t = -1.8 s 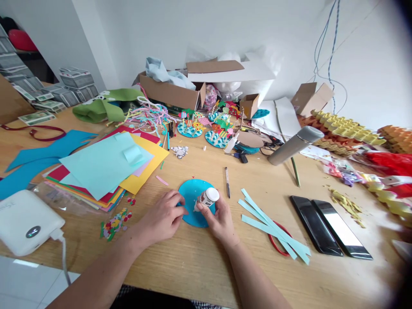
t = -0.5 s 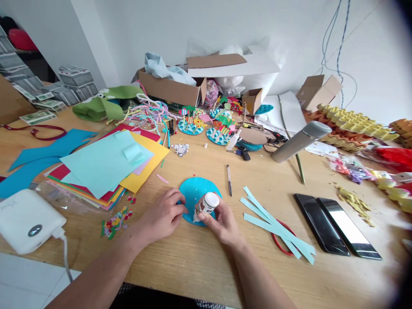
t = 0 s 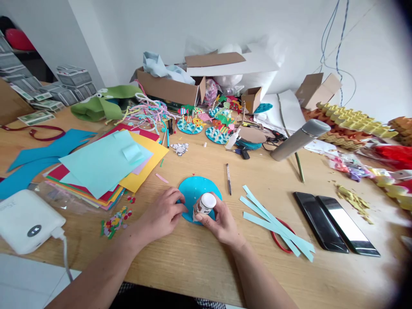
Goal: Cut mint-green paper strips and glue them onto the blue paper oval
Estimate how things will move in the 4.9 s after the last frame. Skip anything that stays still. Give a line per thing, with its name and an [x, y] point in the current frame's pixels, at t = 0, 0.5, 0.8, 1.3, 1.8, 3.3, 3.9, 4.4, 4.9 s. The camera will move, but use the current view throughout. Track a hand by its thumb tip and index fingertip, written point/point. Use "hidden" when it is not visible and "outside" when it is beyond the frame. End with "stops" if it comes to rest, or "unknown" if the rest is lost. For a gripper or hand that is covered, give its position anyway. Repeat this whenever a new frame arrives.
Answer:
white glue bottle: [205, 205] [205, 206] [206, 204] [239, 188] [242, 185] [226, 186] [225, 157] [232, 157] [235, 157]
left hand: [179, 211]/[188, 215] [179, 210]/[188, 215] [179, 210]/[188, 215] [178, 206]/[189, 209] [170, 197]/[181, 192] [175, 186]/[179, 177] [174, 189]/[177, 178] [176, 192]/[178, 181] [177, 194]/[179, 184]
right hand: [195, 215]/[198, 212] [195, 217]/[198, 212] [198, 215]/[200, 210] [245, 186]/[236, 186] [248, 181]/[243, 180] [231, 175]/[223, 181] [225, 149]/[222, 151] [239, 153]/[238, 154] [244, 159]/[247, 158]

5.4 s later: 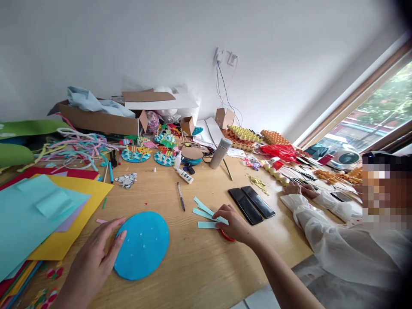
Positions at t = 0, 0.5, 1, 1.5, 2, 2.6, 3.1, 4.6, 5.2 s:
mint-green paper strip: [206, 215] [211, 219] [170, 222] [136, 226] [135, 229] [149, 213] [135, 228] [118, 191] [163, 173]
mint-green paper strip: [211, 225] [218, 228] [180, 228] hidden hidden [152, 219] [149, 222] [186, 213] [198, 212]
left hand: [125, 235]/[126, 222] [125, 230]/[124, 221] [113, 226]/[123, 227] [120, 229]/[119, 240] [119, 231]/[113, 244] [106, 229]/[106, 240] [47, 234]/[52, 233] [82, 172]/[83, 181] [146, 158]/[142, 162]
right hand: [217, 225]/[211, 221] [213, 229]/[212, 231] [164, 224]/[171, 223] [136, 224]/[139, 228] [134, 225]/[145, 224] [148, 211]/[165, 212] [142, 204]/[154, 212] [195, 198]/[191, 201] [205, 208]/[204, 212]

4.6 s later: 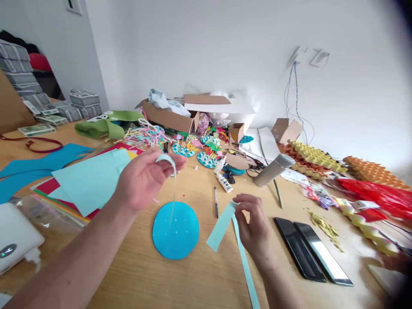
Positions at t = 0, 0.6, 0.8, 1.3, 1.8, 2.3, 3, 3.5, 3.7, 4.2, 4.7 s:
mint-green paper strip: [174, 176] [212, 173] [196, 163] [189, 180] [188, 188] [170, 213] [163, 219] stops
mint-green paper strip: [225, 221] [231, 225] [238, 222] [236, 232] [247, 238] stops
left hand: [161, 153]/[161, 160] [203, 154]/[198, 157] [191, 157]/[189, 160] [184, 163]/[184, 166] [184, 182]/[181, 191] [166, 210]/[159, 215] [155, 215]/[151, 222] [154, 218]/[149, 224] [154, 218]/[149, 224] [155, 218]/[151, 225] [151, 218]/[156, 215]
right hand: [239, 210]/[236, 212] [243, 225]/[241, 229] [242, 220]/[239, 223] [240, 230]/[236, 232] [190, 183]/[192, 195] [177, 210]/[181, 209] [168, 215]/[172, 213] stops

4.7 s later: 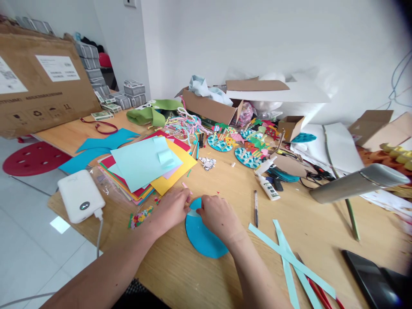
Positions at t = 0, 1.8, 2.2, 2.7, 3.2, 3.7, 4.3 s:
mint-green paper strip: [194, 213] [196, 212] [198, 210] [204, 212] [202, 208] stops
left hand: [184, 207]/[189, 206] [185, 224]/[189, 218] [197, 225]/[195, 208] [197, 253]/[197, 207] [194, 239]/[201, 200] [200, 217]/[200, 194] [199, 213]/[199, 201]
right hand: [201, 209]/[204, 208] [199, 204]/[199, 204] [202, 207]/[200, 207] [209, 210]/[208, 207] [207, 208]/[205, 203] [208, 202]/[204, 196] [210, 203]/[205, 196]

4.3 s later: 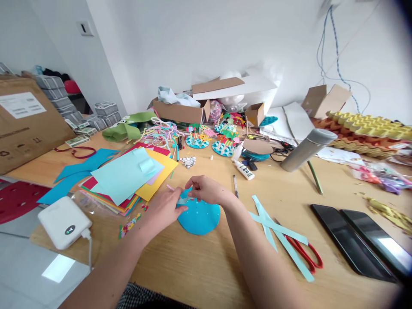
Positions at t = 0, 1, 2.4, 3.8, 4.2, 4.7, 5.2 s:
mint-green paper strip: [185, 200] [201, 191] [203, 191] [202, 196] stops
left hand: [184, 207]/[183, 197] [191, 195]/[192, 188] [191, 195]/[192, 189] stops
right hand: [191, 196]/[186, 191] [214, 193]/[214, 192] [218, 197]/[221, 197] [219, 203]/[221, 202] stops

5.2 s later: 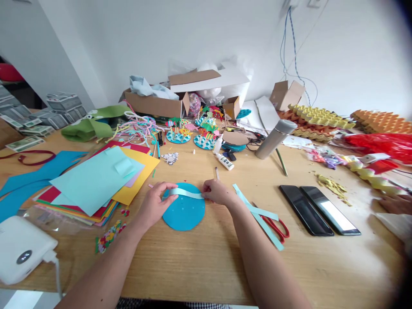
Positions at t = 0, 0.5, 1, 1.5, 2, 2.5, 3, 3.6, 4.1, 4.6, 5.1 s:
left hand: [176, 194]/[177, 188] [176, 193]/[177, 187] [177, 193]/[178, 188] [177, 194]/[177, 188] [177, 194]/[177, 189] [177, 195]/[178, 189] [177, 195]/[178, 189] [177, 195]/[178, 189] [178, 195]/[178, 189] [180, 197]/[178, 187] [157, 178]/[162, 190]

